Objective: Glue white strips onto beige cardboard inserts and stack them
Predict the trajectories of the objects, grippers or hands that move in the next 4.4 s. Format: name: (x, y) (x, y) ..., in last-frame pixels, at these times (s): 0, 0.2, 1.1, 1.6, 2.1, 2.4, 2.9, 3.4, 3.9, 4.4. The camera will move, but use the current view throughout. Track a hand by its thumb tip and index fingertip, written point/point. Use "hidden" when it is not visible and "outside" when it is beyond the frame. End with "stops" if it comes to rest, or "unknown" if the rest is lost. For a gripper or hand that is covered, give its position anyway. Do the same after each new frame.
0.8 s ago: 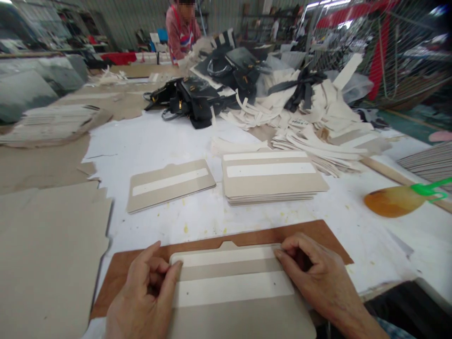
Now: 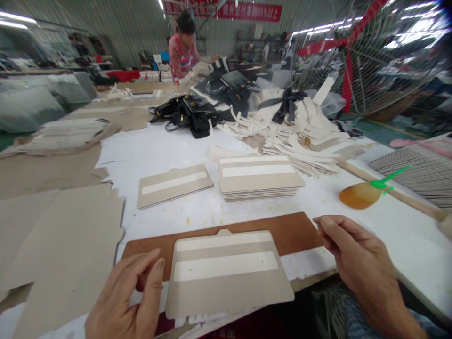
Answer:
beige cardboard insert: (227, 273) (233, 274) (224, 274) (226, 267) (252, 230) (260, 172) (261, 178) stops
beige cardboard insert: (174, 185) (174, 185) (174, 185) (174, 185) (174, 185) (174, 185) (174, 185) (175, 188) (167, 180) (147, 182)
narrow white strip: (223, 241) (226, 241) (220, 243) (223, 239) (243, 200) (257, 155) (254, 163) stops
left hand: (160, 266)/(160, 252) (209, 284)/(200, 254) (236, 283)/(212, 252) (187, 279)/(174, 254) (193, 257)/(186, 217) (228, 178)/(211, 156) (160, 221)/(154, 208) (164, 228)/(161, 212) (155, 219)/(158, 211) (112, 222)/(152, 208)
right hand: (319, 220)/(314, 226) (271, 250)/(262, 247) (259, 250)/(252, 243) (271, 269)/(269, 246) (301, 217)/(299, 195) (292, 166)/(293, 159) (203, 210)/(196, 208) (182, 201)/(185, 195) (178, 189)/(178, 184) (170, 177)/(170, 184)

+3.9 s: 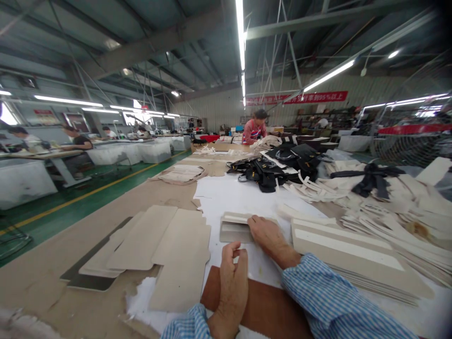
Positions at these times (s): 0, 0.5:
left hand: (242, 249)/(239, 243) (224, 238)/(234, 238)
right hand: (250, 230)/(250, 225) (261, 219)/(259, 225)

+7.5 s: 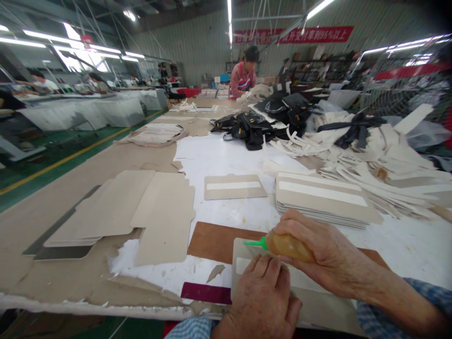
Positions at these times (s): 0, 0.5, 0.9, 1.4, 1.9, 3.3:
glue bottle with green nozzle: (288, 246) (286, 244) (294, 242) (306, 241) (320, 241) (326, 240)
right hand: (283, 254)/(277, 245) (279, 252)/(274, 243) (281, 252)/(283, 243) (294, 249)/(296, 243) (305, 249)/(305, 240) (313, 250)/(310, 236)

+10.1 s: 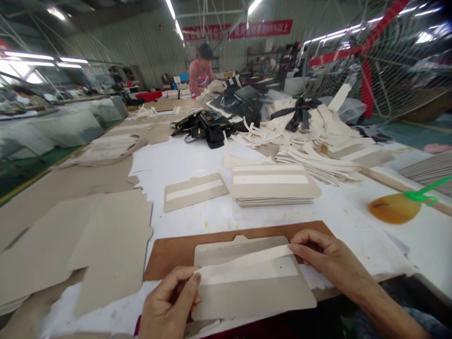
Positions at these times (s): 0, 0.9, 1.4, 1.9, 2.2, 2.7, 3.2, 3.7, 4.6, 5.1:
narrow white strip: (245, 261) (246, 249) (244, 248) (246, 249) (241, 247) (240, 246) (241, 245) (242, 244) (244, 245) (241, 250)
left hand: (200, 270)/(197, 273) (197, 255)/(193, 242) (198, 256)/(196, 244) (199, 256)/(208, 258) (201, 253)/(205, 256) (202, 255)/(202, 255) (202, 254)/(202, 255) (202, 267)/(204, 251) (231, 275)/(224, 255) (194, 293)/(194, 262)
right hand: (289, 244)/(296, 254) (285, 241)/(289, 241) unknown

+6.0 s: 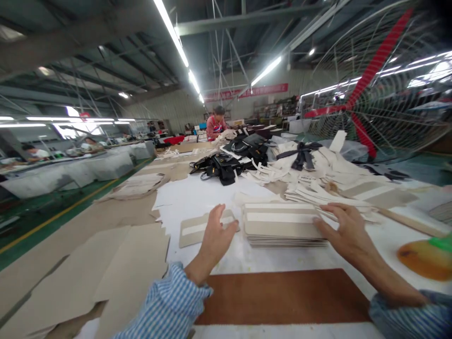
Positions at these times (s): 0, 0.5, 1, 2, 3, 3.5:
beige cardboard insert: (201, 229) (206, 228) (210, 224) (249, 326) (236, 293) (233, 285)
left hand: (235, 222)/(226, 206) (201, 264)/(197, 251) (213, 281)/(214, 262) outside (268, 310)/(264, 310) unknown
right hand: (314, 216)/(316, 209) (220, 241)/(220, 242) (213, 239)/(215, 233) outside unknown

